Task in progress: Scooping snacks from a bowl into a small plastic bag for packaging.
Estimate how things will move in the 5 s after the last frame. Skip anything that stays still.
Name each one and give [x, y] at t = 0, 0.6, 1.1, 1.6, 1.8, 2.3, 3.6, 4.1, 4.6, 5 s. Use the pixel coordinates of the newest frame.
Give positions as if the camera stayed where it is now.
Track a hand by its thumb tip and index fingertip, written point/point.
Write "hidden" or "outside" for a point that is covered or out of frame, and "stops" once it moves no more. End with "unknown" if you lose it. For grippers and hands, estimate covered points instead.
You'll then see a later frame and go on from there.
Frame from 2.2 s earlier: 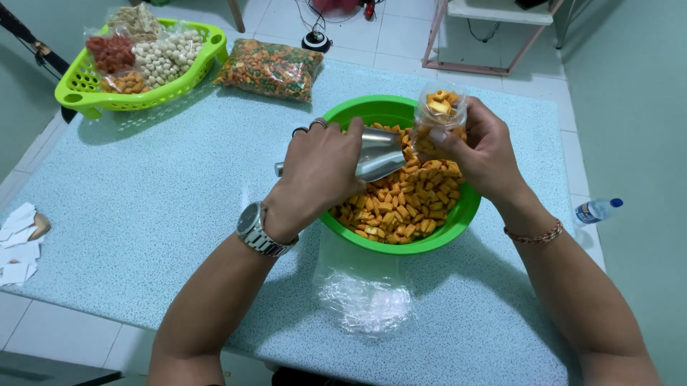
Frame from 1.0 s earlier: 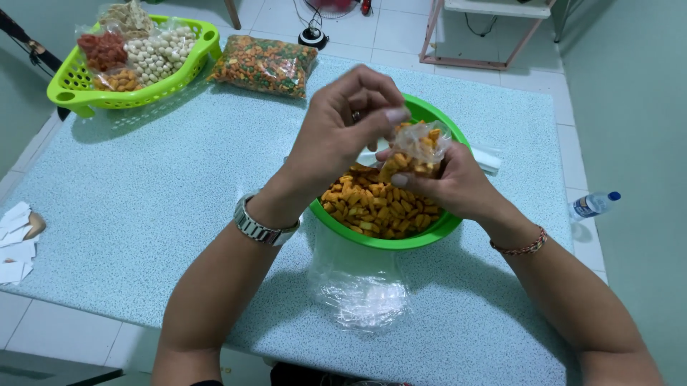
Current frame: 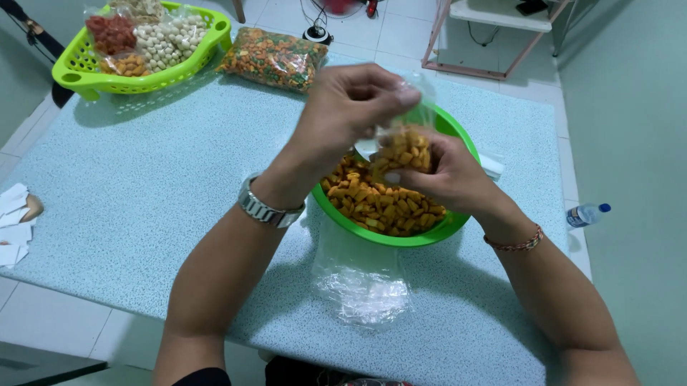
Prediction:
small clear plastic bag of orange snacks: [405, 142] [400, 140] [399, 123] [424, 100] [424, 97] [430, 102] [427, 106] [427, 127] [423, 119] [420, 112]
left hand: [411, 99]/[409, 99] [366, 51]/[361, 44] [403, 82]/[403, 75] [432, 147]/[424, 107] [430, 126]/[430, 100] [427, 138]/[422, 105] [422, 124]/[418, 97] [412, 169]/[420, 104] [406, 149]/[407, 105] [405, 148]/[400, 119]
right hand: [387, 180]/[380, 149] [391, 190]/[383, 144] [394, 172]/[386, 136] [414, 142]/[402, 124] [413, 136]/[411, 117] [420, 122]/[422, 113] [409, 153]/[421, 98] [401, 169]/[411, 105] [404, 147]/[410, 114] [410, 132]/[412, 112]

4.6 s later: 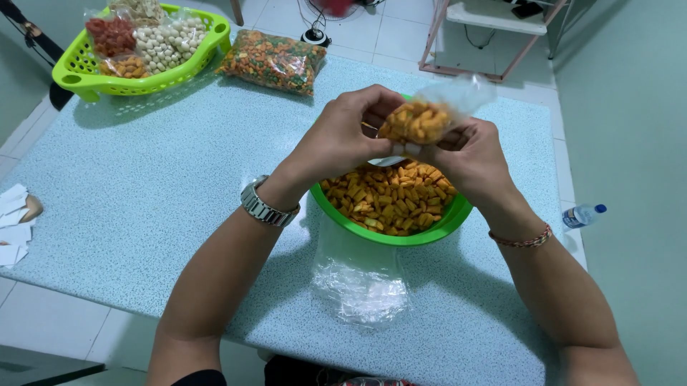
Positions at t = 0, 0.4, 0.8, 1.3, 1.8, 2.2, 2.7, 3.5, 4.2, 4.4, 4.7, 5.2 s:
small clear plastic bag of orange snacks: [423, 119] [420, 112] [414, 121] [413, 125] [411, 129] [408, 131] [404, 128] [405, 133] [405, 138] [404, 138] [406, 141] [407, 144]
left hand: [406, 148]/[407, 105] [405, 148]/[400, 119] [409, 138]/[404, 118] [395, 131]/[405, 113] [398, 134]/[401, 121] [405, 132]/[403, 127] [400, 130]/[401, 128] [401, 135]/[404, 130] [403, 139]/[405, 134] [404, 142]/[406, 135] [407, 148]/[406, 140] [408, 152]/[405, 144]
right hand: [404, 146]/[410, 114] [410, 131]/[412, 112] [406, 138]/[412, 117] [411, 137]/[415, 124] [413, 135]/[418, 119] [411, 137]/[418, 114] [409, 138]/[413, 117] [410, 141]/[414, 117] [410, 143]/[414, 122] [410, 146]/[412, 124] [408, 151]/[413, 126] [405, 156]/[409, 132]

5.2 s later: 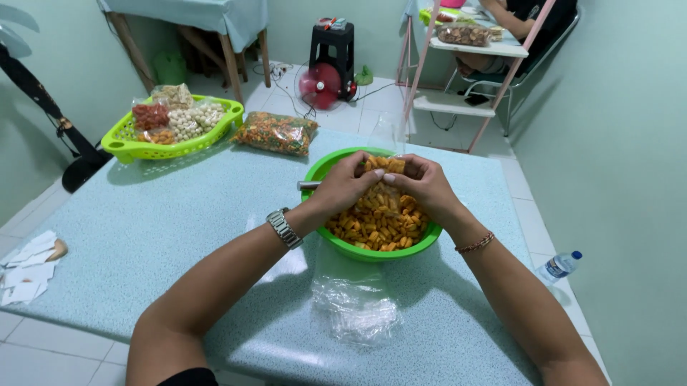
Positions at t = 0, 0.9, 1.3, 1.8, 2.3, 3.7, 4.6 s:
right hand: [383, 178]/[385, 164] [386, 176]/[388, 160] [389, 170]/[390, 160] stops

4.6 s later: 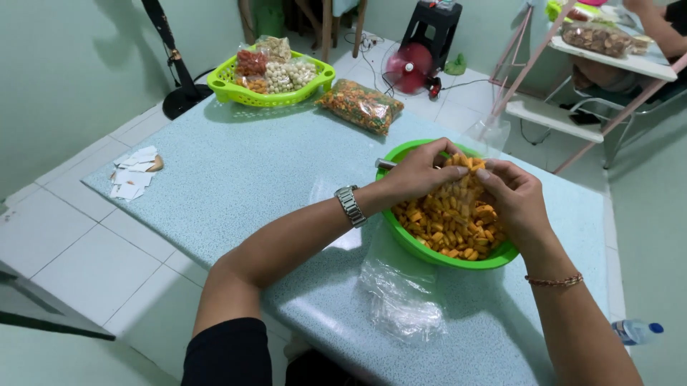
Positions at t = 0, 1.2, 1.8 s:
small clear plastic bag of orange snacks: [465, 172] [404, 173] [401, 171]
left hand: [465, 167]/[465, 158] [409, 168]/[408, 154] [404, 169]/[406, 158]
right hand: [478, 168]/[479, 164] [411, 169]/[410, 159] [408, 178]/[414, 151]

